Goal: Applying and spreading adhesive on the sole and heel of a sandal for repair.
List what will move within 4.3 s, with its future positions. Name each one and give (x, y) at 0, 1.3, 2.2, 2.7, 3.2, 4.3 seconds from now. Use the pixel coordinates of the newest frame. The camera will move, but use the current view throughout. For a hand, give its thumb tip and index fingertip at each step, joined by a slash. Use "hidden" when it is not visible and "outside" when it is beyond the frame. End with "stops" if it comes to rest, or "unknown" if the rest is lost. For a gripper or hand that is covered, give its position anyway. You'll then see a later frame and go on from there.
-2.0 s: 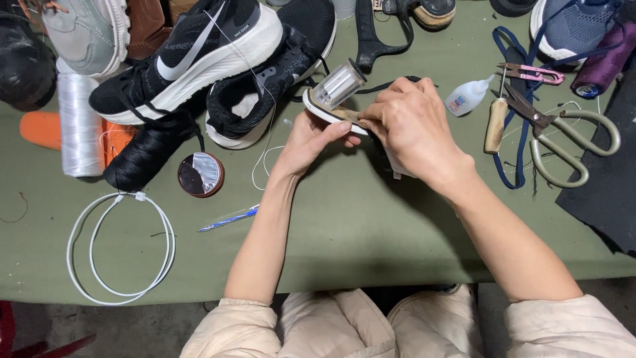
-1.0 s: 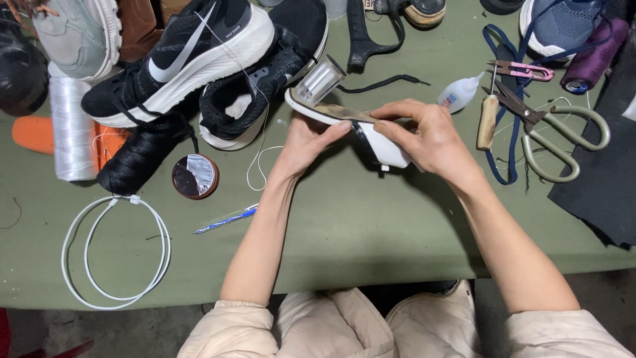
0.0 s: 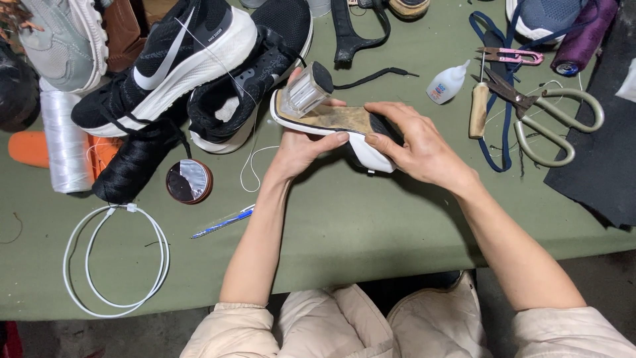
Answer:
white sandal with clear heel: (338, 120) (330, 118) (319, 107) (304, 102) (312, 112) (326, 101)
small white glue bottle: (447, 84) (447, 84) (447, 84) (447, 84) (426, 84) (409, 97)
left hand: (354, 140)/(342, 97) (332, 117)/(313, 101) (355, 140)/(327, 87) (337, 118)/(293, 72) (348, 129)/(284, 64) (358, 125)/(308, 59)
right hand: (369, 140)/(364, 109) (383, 146)/(375, 130) (399, 145)/(413, 112) (434, 103)/(475, 70) (422, 97)/(428, 74) (412, 113)/(405, 81)

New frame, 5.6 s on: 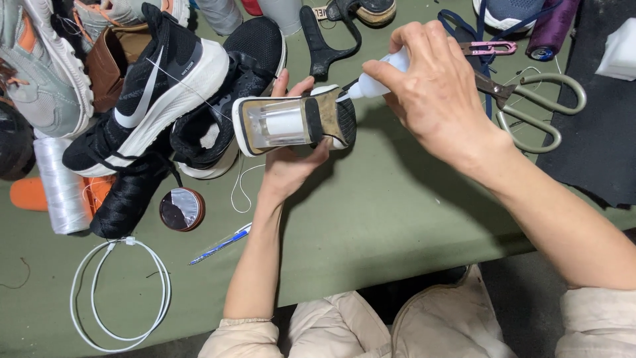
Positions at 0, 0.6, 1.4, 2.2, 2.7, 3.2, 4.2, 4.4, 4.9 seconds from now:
white sandal with clear heel: (296, 121) (297, 124) (290, 120) (287, 125) (288, 126) (286, 124) (290, 122) (283, 125) (275, 121)
small white glue bottle: (379, 78) (376, 70) (383, 81) (372, 82) (367, 83) (386, 84) (397, 98) (401, 99) (409, 84)
left hand: (331, 138)/(307, 84) (332, 138)/(305, 84) (303, 138)/(282, 79) (294, 143)/(283, 91) (295, 143)/(286, 91) (291, 142)/(281, 92) (287, 141)/(267, 94) (281, 140)/(263, 94) (269, 141)/(254, 97)
right hand: (391, 87)/(373, 66) (385, 59)/(373, 62) (390, 95)/(374, 69) (383, 94)/(363, 72) (386, 76)/(360, 71) (391, 97)/(376, 74) (395, 108)/(387, 85) (398, 110)/(392, 83) (411, 95)/(403, 67)

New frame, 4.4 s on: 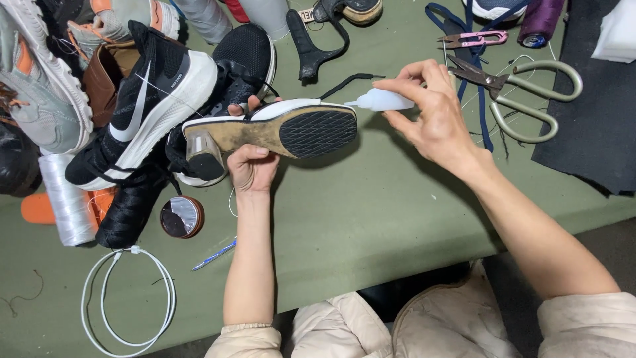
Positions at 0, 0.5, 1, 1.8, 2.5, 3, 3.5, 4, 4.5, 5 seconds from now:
white sandal with clear heel: (271, 132) (265, 128) (263, 124) (279, 118) (281, 115) (280, 117) (278, 119) (282, 123) stops
small white glue bottle: (386, 99) (391, 85) (391, 86) (408, 115) (418, 107) (418, 117) (413, 113) (404, 115) (395, 120) (392, 122)
left hand: (271, 147)/(250, 103) (260, 148)/(242, 106) (257, 144)/(229, 103) (268, 140)/(250, 100) (269, 131)/(254, 100) (271, 123)/(262, 107) (276, 130)/(258, 106) (288, 133)/(261, 109) (297, 134)/(267, 110) (303, 135)/(275, 110)
right hand: (385, 110)/(376, 84) (396, 95)/(383, 69) (396, 98)/(380, 71) (408, 129)/(396, 98) (421, 119)/(412, 87) (416, 131)/(410, 98) (418, 123)/(405, 99) (410, 127)/(395, 102) (399, 132)/(388, 106) (396, 134)/(383, 109)

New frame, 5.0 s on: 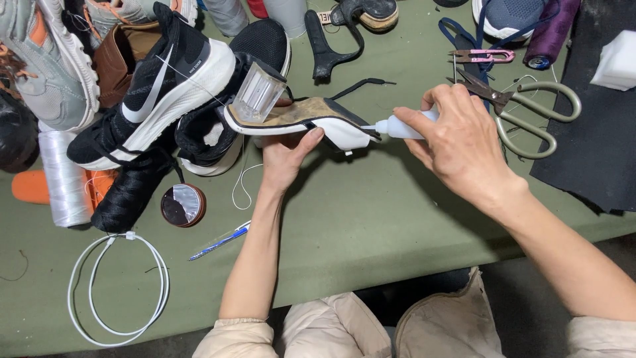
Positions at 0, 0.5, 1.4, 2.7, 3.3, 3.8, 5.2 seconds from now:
white sandal with clear heel: (302, 117) (305, 119) (310, 125) (320, 138) (320, 139) (321, 143) (309, 123)
small white glue bottle: (407, 125) (403, 126) (388, 118) (383, 106) (378, 99) (377, 94) (382, 125)
left hand: (319, 130)/(293, 104) (325, 134)/(305, 109) (335, 145)/(330, 121) (346, 157)/(325, 121) (346, 160)/(318, 118) (345, 161)/(319, 117) (336, 138)/(323, 116)
right hand: (410, 138)/(400, 112) (407, 139)/(398, 113) (402, 125)/(385, 106) (402, 104)/(378, 97) (397, 98)/(372, 92) (393, 91)/(373, 87) (384, 140)/(375, 108)

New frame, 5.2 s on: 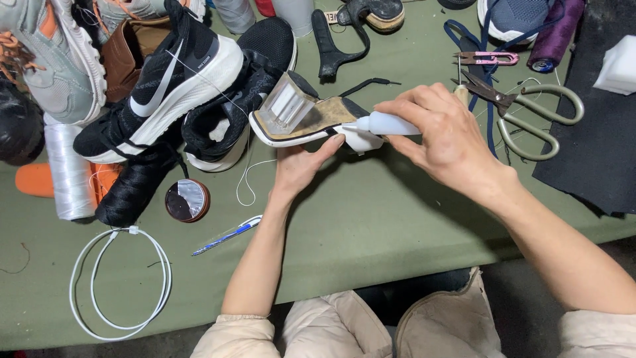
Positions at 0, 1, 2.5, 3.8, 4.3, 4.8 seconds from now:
white sandal with clear heel: (314, 120) (306, 118) (317, 118) (325, 122) (326, 123) (337, 114)
small white glue bottle: (388, 123) (365, 115) (408, 121) (426, 48) stops
left hand: (341, 135)/(328, 114) (333, 129)/(316, 106) (332, 130)/(307, 104) (322, 139)/(310, 89) (326, 147)/(312, 91) (330, 129)/(318, 96)
right hand: (388, 138)/(380, 106) (369, 124)/(360, 99) (409, 132)/(399, 107) (418, 62)/(440, 34) (422, 133)/(414, 111) (372, 146)/(382, 128)

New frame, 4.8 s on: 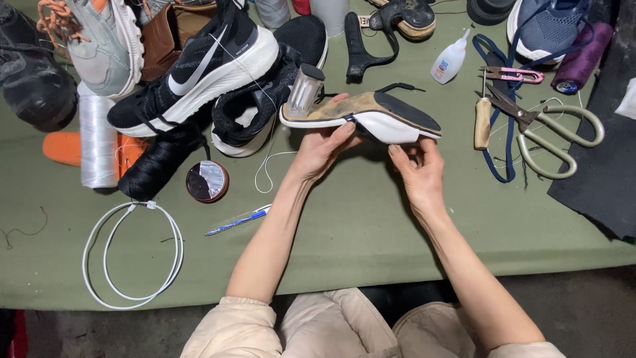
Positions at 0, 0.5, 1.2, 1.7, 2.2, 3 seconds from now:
white sandal with clear heel: (361, 113) (403, 113) (422, 124) (421, 126) (424, 121) (400, 129)
left hand: (353, 127)/(344, 95) (374, 147)/(373, 139) (318, 119)/(344, 126) (341, 148)/(340, 112) (326, 143)/(336, 114) (313, 122)/(317, 111)
right hand: (391, 148)/(403, 132) (443, 127)/(446, 118) (466, 145)/(476, 135) (457, 153)/(465, 141) (454, 145)/(464, 127) (371, 91)/(398, 88)

